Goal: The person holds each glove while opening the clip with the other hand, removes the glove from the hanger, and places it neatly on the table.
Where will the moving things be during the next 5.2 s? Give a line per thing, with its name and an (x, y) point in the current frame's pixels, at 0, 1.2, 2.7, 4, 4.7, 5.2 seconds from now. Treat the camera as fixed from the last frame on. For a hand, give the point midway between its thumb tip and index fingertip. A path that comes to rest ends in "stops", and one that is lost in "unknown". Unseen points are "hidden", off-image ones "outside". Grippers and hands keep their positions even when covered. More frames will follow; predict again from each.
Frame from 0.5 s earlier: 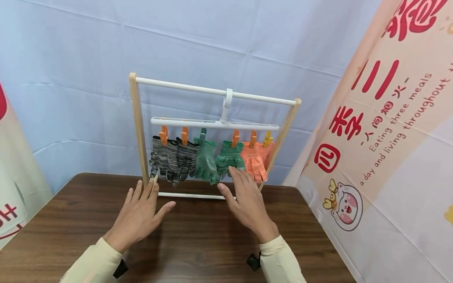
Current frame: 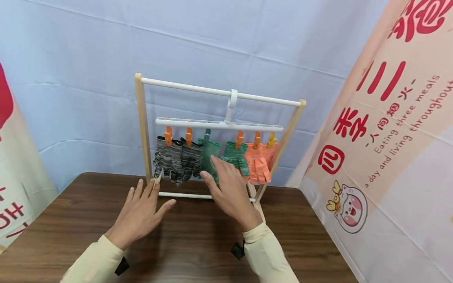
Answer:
left hand: (171, 192) (166, 188) (162, 153) (165, 151) stops
right hand: (212, 165) (191, 155) (183, 149) (183, 143) (180, 137) (180, 132)

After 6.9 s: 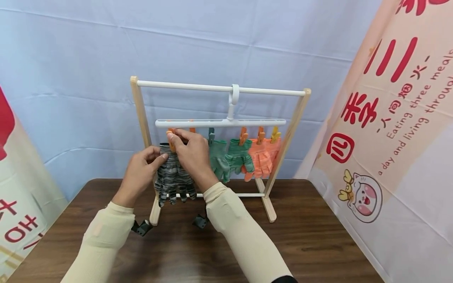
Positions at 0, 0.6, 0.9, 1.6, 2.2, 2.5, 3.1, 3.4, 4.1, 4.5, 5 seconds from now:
gray striped glove: (172, 175) (166, 182) (152, 193) (129, 215) (125, 220) (126, 221) (126, 222) (125, 224) (126, 224) (127, 224) (133, 224)
left hand: (172, 156) (169, 165) (158, 173) (138, 190) (132, 198) (132, 200) (132, 202) (131, 202) (131, 205) (128, 206) (127, 205)

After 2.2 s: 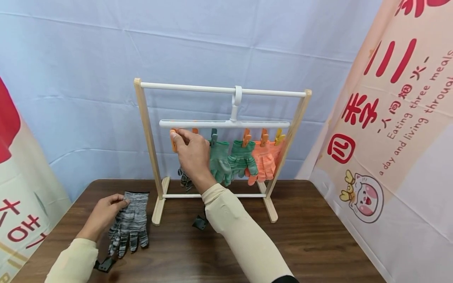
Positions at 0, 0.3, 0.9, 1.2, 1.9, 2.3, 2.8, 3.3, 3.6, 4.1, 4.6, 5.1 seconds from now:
gray striped glove: (132, 221) (133, 221) (132, 223) (131, 225) (132, 225) (133, 226) (141, 226) stops
left hand: (135, 200) (135, 201) (135, 203) (134, 203) (134, 207) (132, 207) (130, 207) (129, 202) (138, 192) (169, 170) (181, 162) (187, 160)
right hand: (178, 131) (178, 131) (179, 131) (178, 131) (179, 131) (179, 131) (178, 131) (179, 131) (179, 131) (179, 130) (185, 130) (197, 129)

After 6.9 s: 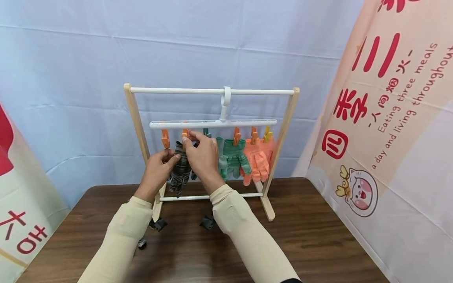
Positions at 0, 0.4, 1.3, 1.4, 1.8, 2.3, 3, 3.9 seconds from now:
gray striped glove: (180, 169) (180, 175) (178, 183) (178, 183) (167, 189) (162, 197) (143, 209) (117, 217)
orange clip: (185, 137) (185, 137) (186, 143) stops
left hand: (186, 155) (186, 155) (183, 162) (182, 163) (173, 167) (167, 173) (150, 181) (124, 188)

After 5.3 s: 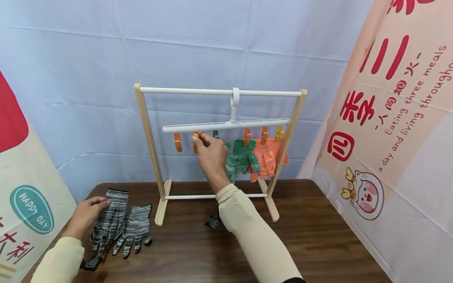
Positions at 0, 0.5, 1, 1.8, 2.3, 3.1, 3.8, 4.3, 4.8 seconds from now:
gray striped glove: (110, 219) (111, 222) (110, 223) (110, 226) (111, 227) (107, 229) stops
left hand: (115, 200) (115, 202) (113, 204) (113, 209) (112, 211) (127, 196) (172, 178) (194, 166) (201, 157)

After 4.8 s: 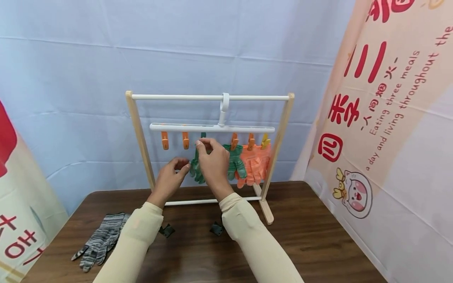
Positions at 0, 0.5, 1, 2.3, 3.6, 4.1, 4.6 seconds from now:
green glove: (198, 167) (198, 167) (202, 165) (202, 174) (183, 189) (177, 205) (178, 219)
green clip: (203, 136) (203, 136) (204, 140) (202, 141) (205, 145) stops
left hand: (195, 162) (200, 159) (202, 157) (203, 159) (184, 175) (178, 190) (179, 203)
right hand: (203, 140) (215, 138) (210, 138) stops

